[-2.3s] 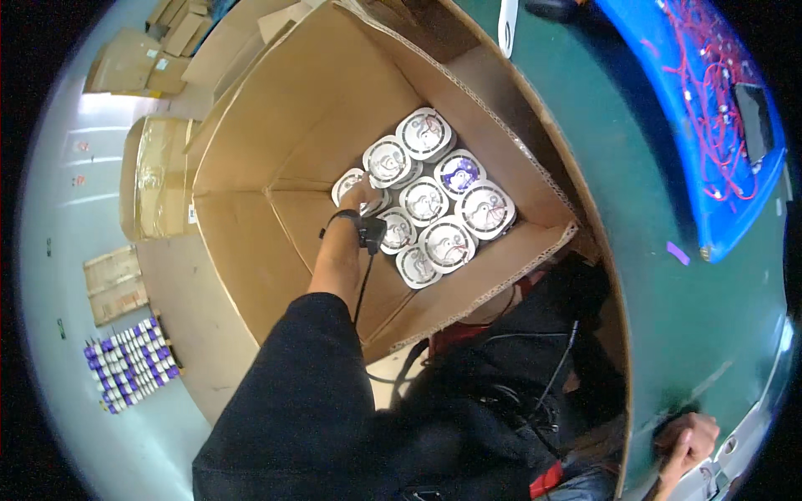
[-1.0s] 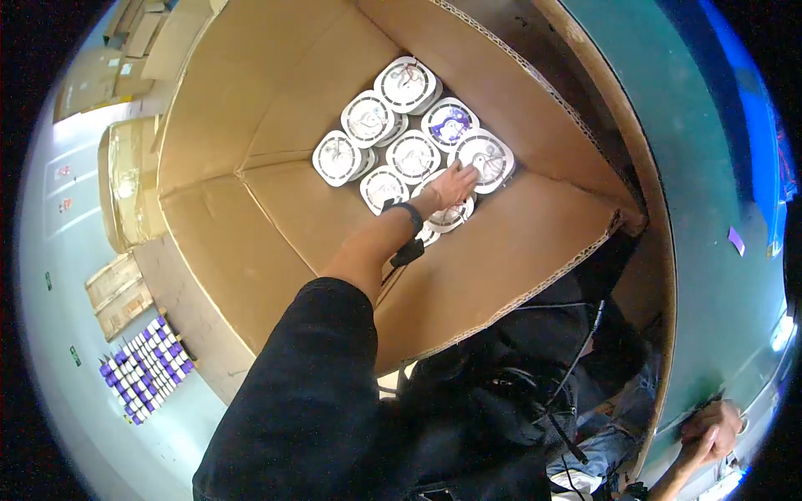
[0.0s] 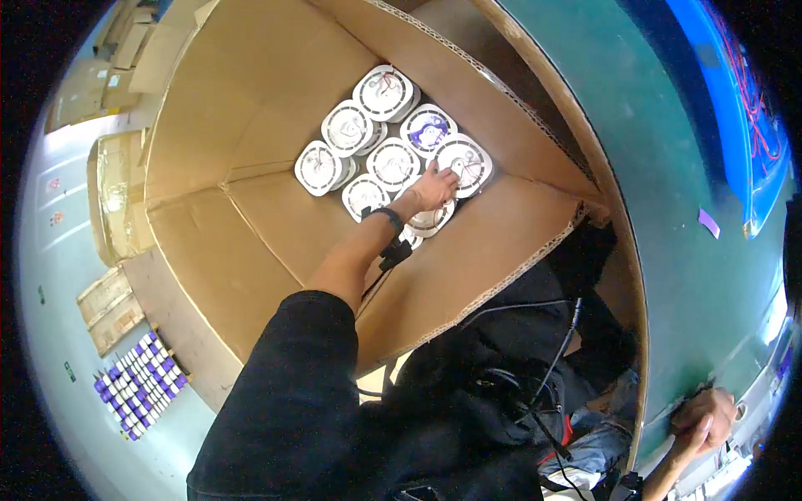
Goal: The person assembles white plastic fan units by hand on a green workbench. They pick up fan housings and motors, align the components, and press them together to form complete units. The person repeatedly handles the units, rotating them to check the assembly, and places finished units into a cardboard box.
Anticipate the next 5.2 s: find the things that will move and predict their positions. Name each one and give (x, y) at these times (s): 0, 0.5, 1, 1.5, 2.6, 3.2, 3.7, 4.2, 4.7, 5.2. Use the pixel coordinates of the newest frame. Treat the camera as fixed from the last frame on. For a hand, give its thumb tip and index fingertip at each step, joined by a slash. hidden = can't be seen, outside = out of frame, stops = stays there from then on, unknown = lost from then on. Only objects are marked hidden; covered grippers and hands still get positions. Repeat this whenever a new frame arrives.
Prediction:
white plastic fan unit: (429, 210) (397, 224) (276, 242) hidden hidden hidden hidden hidden hidden hidden
white plastic fan unit: (461, 165) (411, 150) (344, 102) hidden hidden hidden hidden hidden hidden hidden
left hand: (440, 205)/(449, 192) (401, 200)/(412, 174) (247, 191)/(291, 124) unknown
right hand: (705, 416)/(684, 426) (701, 414)/(687, 421) (734, 391)/(702, 400) (769, 366)/(755, 352) (762, 359)/(761, 344) unknown

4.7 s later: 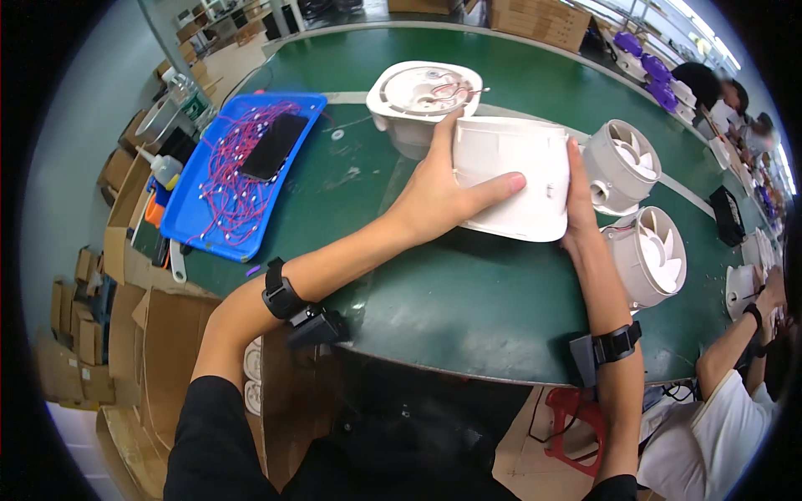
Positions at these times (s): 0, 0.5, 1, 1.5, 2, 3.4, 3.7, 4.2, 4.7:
white plastic fan unit: (511, 178) (490, 191) (486, 198) (467, 212) (447, 171) (452, 141) (441, 146) (438, 168) (436, 169)
left hand: (517, 188)/(459, 115) (454, 183)/(441, 109) (424, 150)/(452, 134) (416, 162)/(436, 161) (367, 154)/(390, 150) unknown
right hand: (569, 138)/(525, 141) (552, 154)/(516, 153) (549, 195)/(516, 142) (514, 180)/(506, 141) (545, 135)/(492, 132) (511, 130)/(470, 126) (520, 131)/(483, 129) (528, 137)/(494, 147) (525, 137)/(490, 145)

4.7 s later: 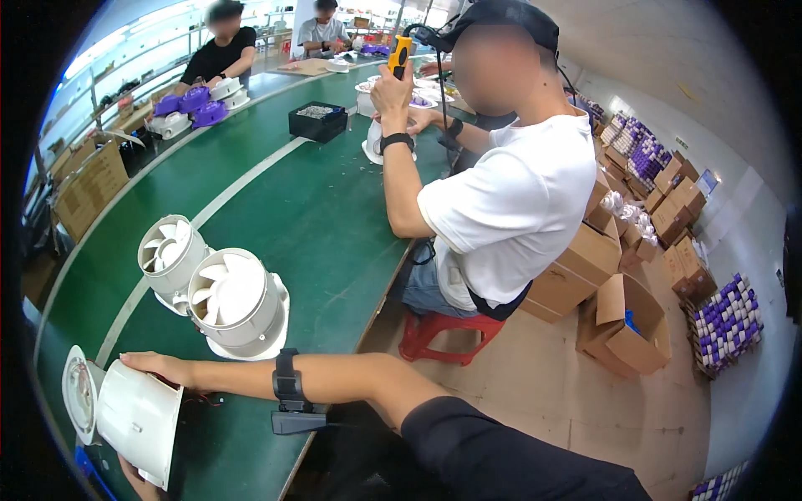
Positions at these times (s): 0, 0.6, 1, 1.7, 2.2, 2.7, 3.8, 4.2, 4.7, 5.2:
white plastic fan unit: (138, 420) (138, 423) (145, 425) (152, 428) (155, 413) (156, 402) (149, 434) (142, 409) (139, 426) (135, 429)
loose red wire with white connector: hidden hidden hidden hidden hidden hidden (208, 440) (215, 422) (230, 463) outside
left hand: (145, 458)/(121, 430) (137, 461)/(126, 430) (126, 469)/(112, 441) (126, 456)/(106, 415) (163, 460)/(108, 409) (162, 452)/(105, 406) (163, 466)/(100, 420) (149, 465)/(103, 415) (113, 463)/(114, 428) (108, 444)/(119, 415)
right hand: (122, 352)/(123, 381) (126, 348)/(128, 374) (120, 369)/(112, 378) (133, 360)/(123, 361) (141, 339)/(129, 344) (146, 326)/(135, 332) (132, 379)/(120, 363) (140, 337)/(132, 358) (140, 357)/(156, 388) (167, 451)/(110, 399)

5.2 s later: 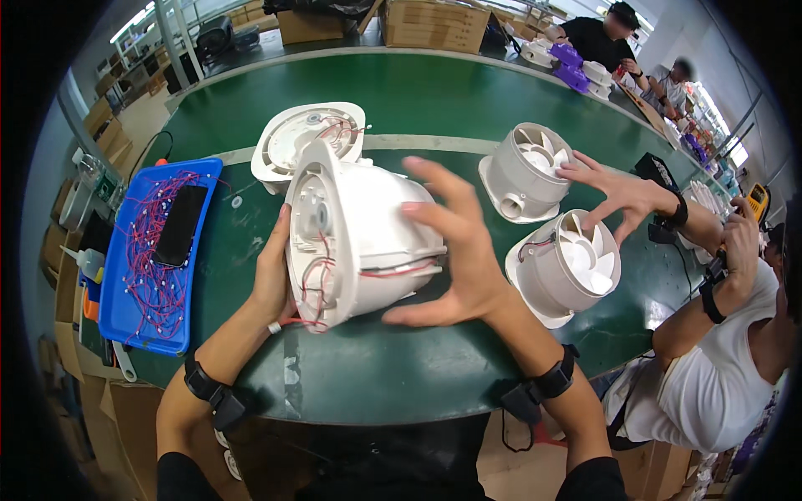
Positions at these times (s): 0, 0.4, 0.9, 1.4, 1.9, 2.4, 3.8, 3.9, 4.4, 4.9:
white plastic fan unit: (361, 235) (395, 204) (391, 218) (397, 223) (400, 230) (396, 235) (399, 237) (397, 238) (382, 234) (386, 227)
loose red wire with white connector: (296, 323) (505, 132) (489, 160) (474, 186) stops
left hand: (287, 203)/(330, 197) (291, 238)/(341, 225) (359, 281)/(325, 197) (331, 246)/(327, 203) (331, 245)/(323, 198) (327, 247)/(329, 199) (330, 257)/(329, 194) (329, 256)/(331, 195) (325, 248)/(316, 194) (346, 281)/(338, 225)
right hand: (390, 295)/(414, 199) (443, 250)/(455, 153) (429, 243)/(437, 169) (468, 193)/(416, 190) (467, 194)/(420, 186) (462, 201)/(432, 172) (453, 181)/(431, 211) (454, 182)/(433, 211) (442, 194)/(436, 197) (464, 209)/(433, 190)

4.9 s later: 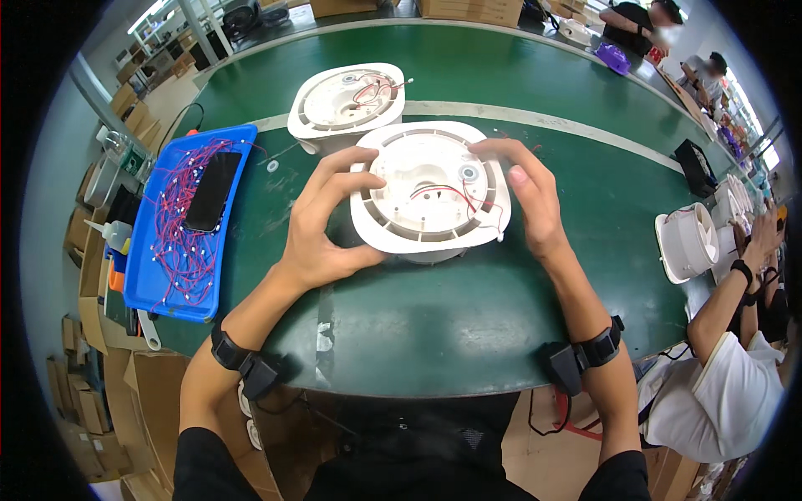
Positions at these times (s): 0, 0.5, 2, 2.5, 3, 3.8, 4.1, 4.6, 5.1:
white plastic fan unit: (430, 192) (424, 220) (470, 261) (620, 178) stops
white plastic fan unit: (347, 105) (347, 105) (347, 105) (347, 105) (347, 105) (347, 105) (364, 120) (413, 155) (456, 183)
loose red wire with white connector: (504, 135) (504, 135) (504, 135) (504, 135) (522, 184) (415, 79) stops
left hand: (387, 244)/(381, 185) (358, 208)/(350, 187) (403, 295)/(398, 306) (479, 193)/(492, 173) (509, 194)/(508, 184) (381, 147)/(374, 115) (361, 156)/(346, 137) (332, 132)/(368, 129) (400, 216)/(379, 127)
right hand: (513, 172)/(480, 153) (525, 158)/(472, 141) (651, 129)/(641, 186) (597, 270)/(584, 300) (544, 275)/(552, 280) (547, 269)/(551, 276) (527, 279)/(524, 282) (451, 219)/(470, 145) (533, 152)/(499, 147)

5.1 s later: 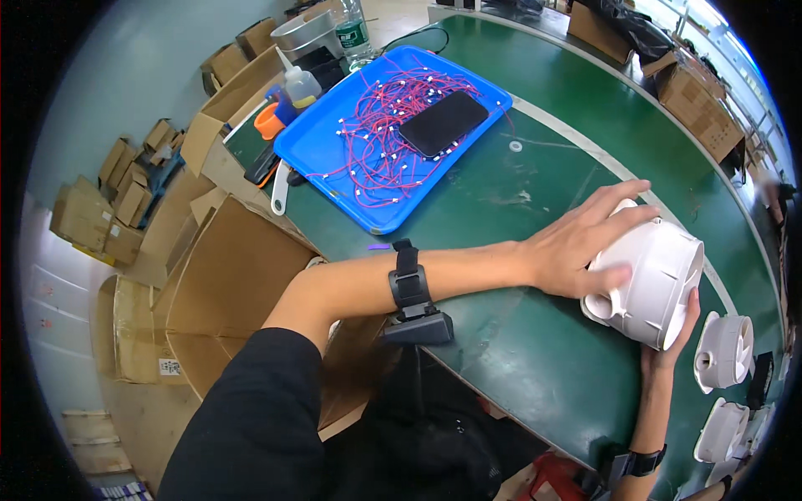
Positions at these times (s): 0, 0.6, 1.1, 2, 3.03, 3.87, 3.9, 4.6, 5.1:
white plastic fan unit: (645, 278) (622, 244) (629, 274) (641, 268) (642, 246) (642, 249) (642, 250) (634, 278) (628, 274)
left hand: (623, 283)/(649, 207) (610, 210)/(609, 187) (625, 239)/(620, 217) (634, 259)/(621, 205) (615, 211)/(607, 213) (611, 212)/(615, 215) (613, 216)/(619, 213) (627, 263)/(627, 204) (618, 246)/(618, 214)
right hand: (697, 292)/(675, 268) (663, 291)/(632, 283) (659, 307)/(663, 264) (677, 306)/(667, 261) (688, 292)/(665, 259) (687, 294)/(669, 257) (688, 296)/(674, 255) (670, 320)/(694, 253) (667, 301)/(676, 254)

